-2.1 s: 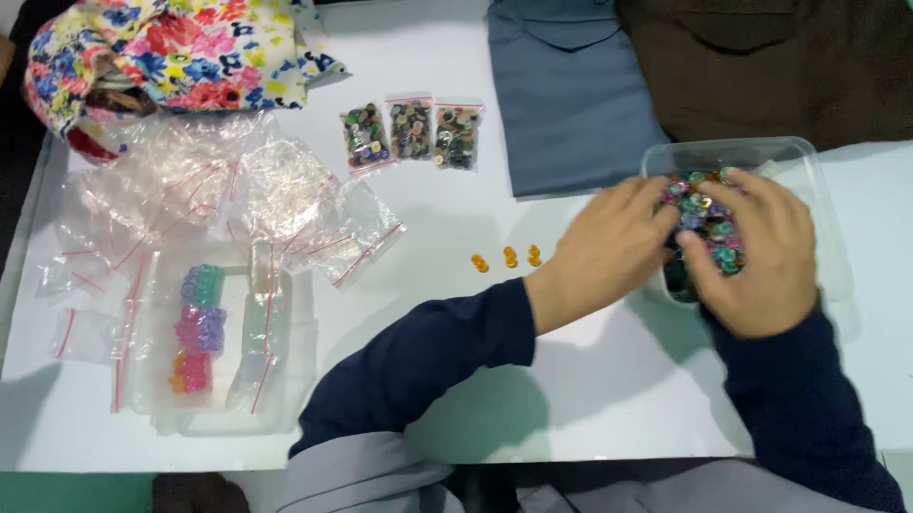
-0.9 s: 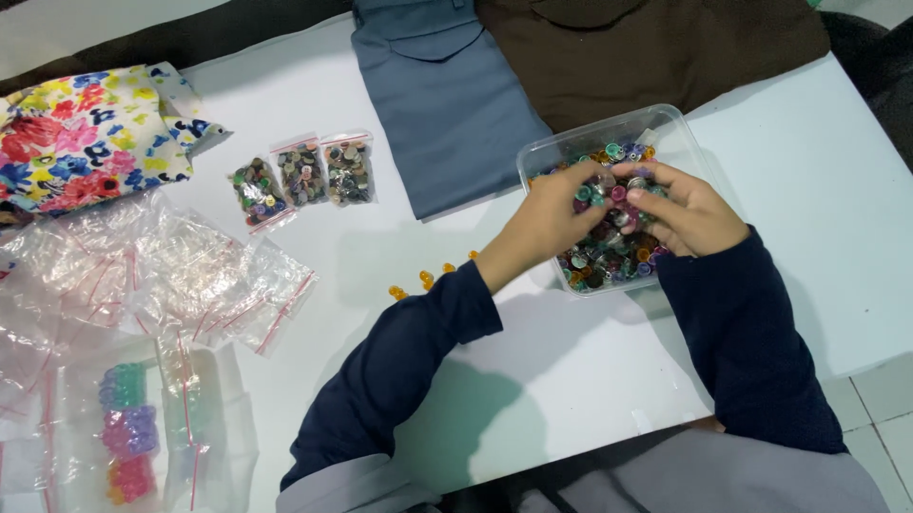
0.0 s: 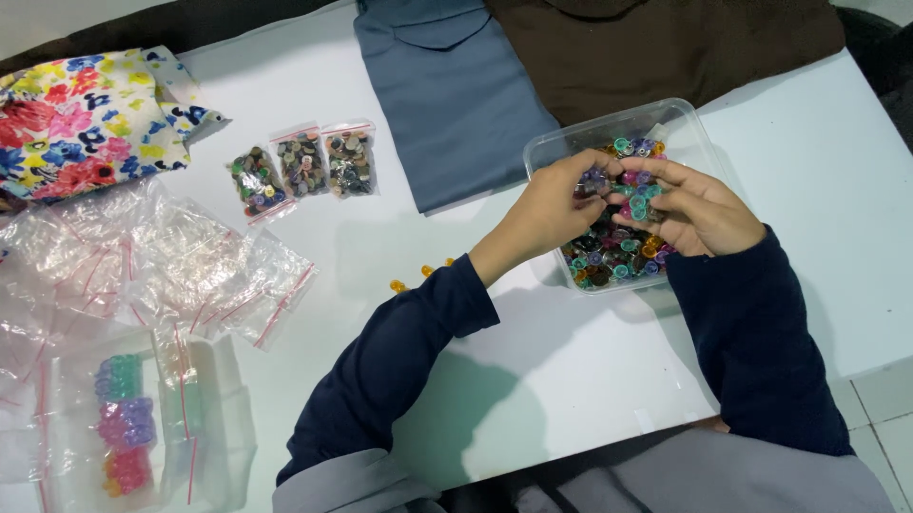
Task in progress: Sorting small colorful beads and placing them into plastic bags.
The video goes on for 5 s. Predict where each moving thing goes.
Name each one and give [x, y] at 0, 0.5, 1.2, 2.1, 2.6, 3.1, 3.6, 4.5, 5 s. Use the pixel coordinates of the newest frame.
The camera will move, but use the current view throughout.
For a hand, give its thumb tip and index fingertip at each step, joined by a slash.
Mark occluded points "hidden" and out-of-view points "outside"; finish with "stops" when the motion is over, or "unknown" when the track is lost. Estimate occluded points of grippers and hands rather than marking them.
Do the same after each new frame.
pair of orange beads: hidden hidden hidden [594, 192] [547, 213] [380, 268] [366, 307] [370, 304] [372, 303]
handful of mixed colorful beads: [633, 195] [644, 207] [644, 212] hidden hidden hidden hidden hidden hidden
left hand: [597, 200]/[619, 171] [572, 208]/[580, 218] [595, 199]/[592, 195] [601, 203]/[591, 194] [549, 223]/[547, 206] [380, 269]/[380, 264] [367, 312]/[359, 305] [375, 311]/[377, 297] [384, 313]/[369, 296]
right hand: [650, 199]/[622, 163] [650, 182]/[628, 168] [641, 189]/[630, 173] [632, 206]/[617, 179] [606, 194]/[604, 188] [440, 280]/[424, 276] [376, 300]/[370, 295] [434, 301]/[424, 282] [433, 343]/[423, 327]

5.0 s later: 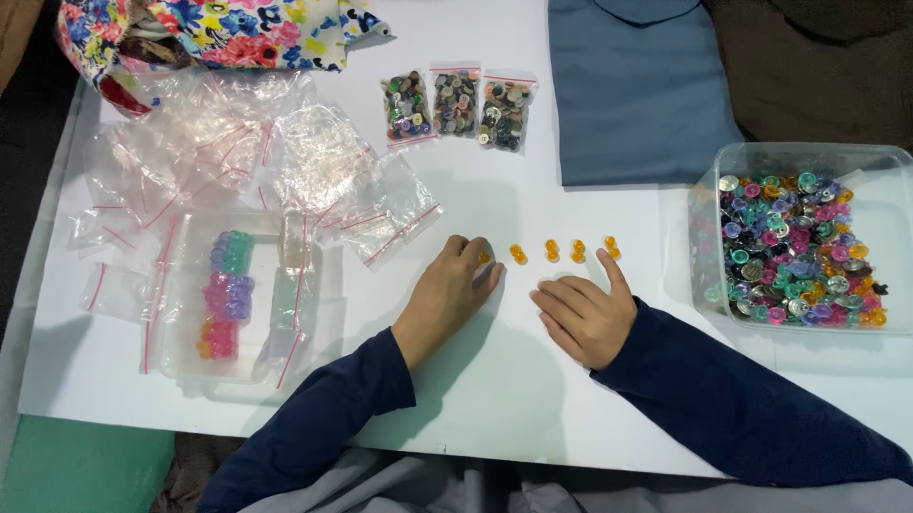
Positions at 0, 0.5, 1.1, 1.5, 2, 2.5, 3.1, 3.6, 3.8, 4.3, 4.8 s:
small clear zip bag with red seal: [392, 215] [392, 215] [392, 215] [380, 196] [437, 265] [479, 292] [458, 290] [459, 293] [457, 296] [452, 297] [459, 301]
pair of orange beads: [485, 256] [477, 256] [467, 255] stops
left hand: [498, 270]/[485, 249] [478, 269]/[477, 255] [440, 277]/[427, 238] [406, 273]/[386, 221] [425, 272]/[418, 241] [463, 286]/[472, 274] [455, 264]/[481, 267] [457, 259]/[500, 271] [471, 267]/[500, 275] [471, 266]/[503, 275] [473, 275]/[504, 280]
right hand: [541, 315]/[535, 296] [539, 312]/[534, 295] [474, 277]/[461, 252] [405, 235]/[401, 210] [448, 264]/[436, 256] [503, 270]/[520, 255] [481, 278]/[486, 270] [482, 287]/[489, 287] [476, 290]/[485, 296] [492, 292]/[494, 283] [496, 290]/[487, 281]

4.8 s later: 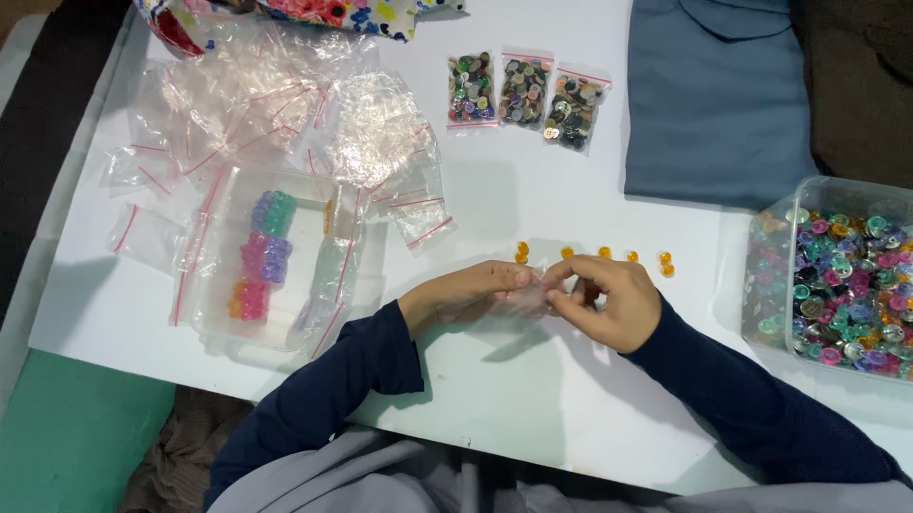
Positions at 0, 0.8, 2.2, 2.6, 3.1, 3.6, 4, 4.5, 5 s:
small clear zip bag with red seal: [516, 301] [523, 309] [502, 267] [517, 276] [518, 276] [505, 276] [529, 286] [529, 286] [540, 283]
pair of orange beads: [522, 252] [522, 252] hidden [555, 247] [517, 295] [507, 297] [526, 310] hidden hidden
left hand: [534, 276]/[559, 285] [532, 301]/[564, 295] [481, 225]/[525, 226] [516, 257]/[546, 246] [514, 251]/[544, 243] [493, 236]/[538, 237] [530, 263]/[567, 258] [525, 252]/[563, 253] [529, 239]/[579, 249]
right hand: [556, 296]/[548, 285] [567, 365]/[520, 314] [545, 257]/[542, 242] [552, 254]/[550, 241] [565, 250]/[555, 230] [564, 263]/[561, 254] [566, 257]/[562, 242] [567, 267]/[564, 256] [591, 265]/[585, 246]

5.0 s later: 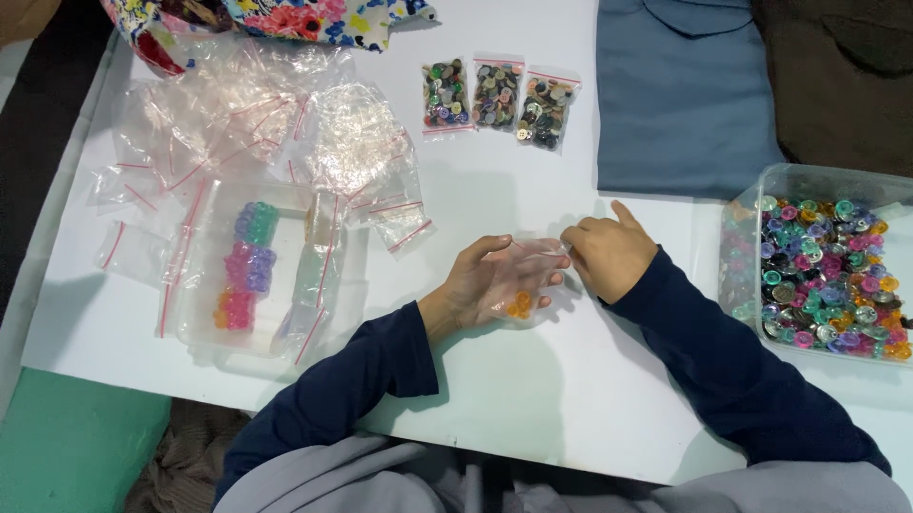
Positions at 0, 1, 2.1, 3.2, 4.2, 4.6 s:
small clear zip bag with red seal: [521, 279] [517, 281] [531, 288] [532, 293] stops
pair of orange beads: [600, 259] [600, 259] [600, 259] [552, 269] hidden hidden
left hand: [507, 236]/[560, 244] [497, 241]/[542, 258] [520, 244]/[565, 253] [530, 260]/[565, 256] [523, 248]/[571, 250] [529, 253]/[566, 250]
right hand: [574, 260]/[568, 242] [593, 226]/[580, 201] [592, 235]/[586, 220] [565, 275]/[552, 258] [619, 243]/[609, 230] [563, 262]/[553, 246]

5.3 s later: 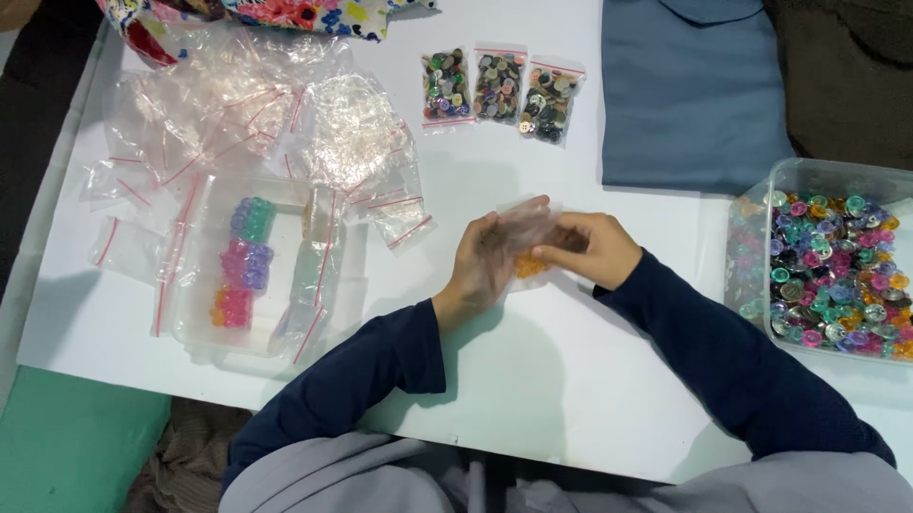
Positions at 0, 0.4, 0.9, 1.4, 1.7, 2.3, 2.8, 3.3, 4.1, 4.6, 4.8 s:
small clear zip bag with red seal: [525, 242] [568, 204] [567, 199] [572, 194] [570, 197] [574, 199] [572, 193] [584, 198] [588, 213] stops
left hand: [494, 211]/[538, 205] [567, 242]/[562, 219] [557, 231]/[556, 214] [558, 245]/[555, 208] [561, 245]/[558, 211] [562, 246]/[556, 217] [558, 241]/[553, 212] [556, 239]/[551, 212] [557, 234]/[556, 215] stops
right hand: [535, 250]/[542, 240] [560, 218]/[561, 213] [565, 231]/[565, 212] [568, 223]/[569, 205] [565, 224]/[566, 204] [569, 223]/[571, 206] [571, 228]/[569, 208] [568, 229]/[567, 206] [562, 235]/[561, 224] [572, 228]/[573, 222] [572, 228]/[571, 212]

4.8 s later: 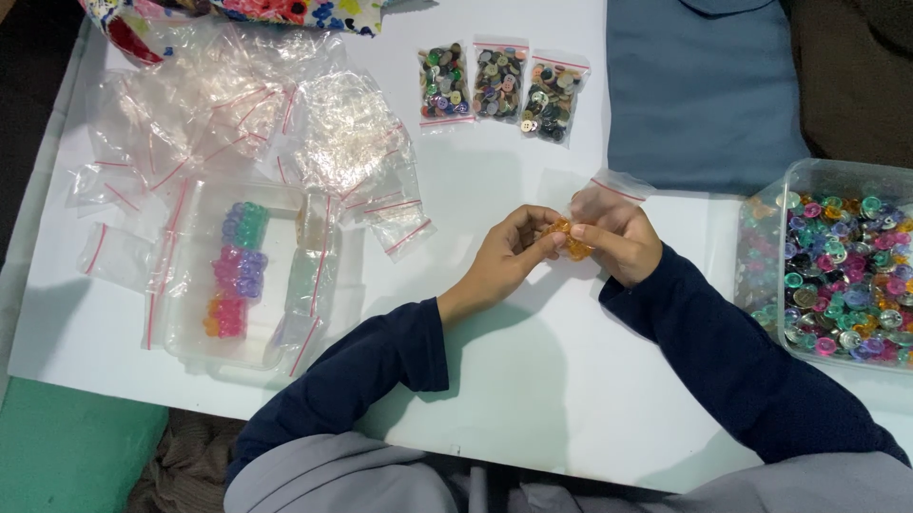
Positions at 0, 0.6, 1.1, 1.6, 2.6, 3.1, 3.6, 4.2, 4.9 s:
small clear zip bag with red seal: [593, 214] [592, 204] [587, 198] [583, 200] [577, 192] [584, 195] [558, 193] [579, 200] [573, 204]
left hand: [561, 237]/[562, 218] [558, 232]/[556, 209] [556, 229]/[554, 209] [557, 229]/[551, 204] [555, 225]/[548, 203] [558, 230]/[554, 203] [544, 232]/[539, 214] [554, 228]/[554, 214] [574, 252]/[564, 215]
right hand: [573, 234]/[572, 217] [573, 228]/[574, 200] [569, 229]/[576, 198] [564, 237]/[573, 187] [569, 232]/[575, 195] [572, 230]/[576, 196] [586, 212]/[577, 200] [577, 214]/[571, 206] [572, 212]/[572, 207]

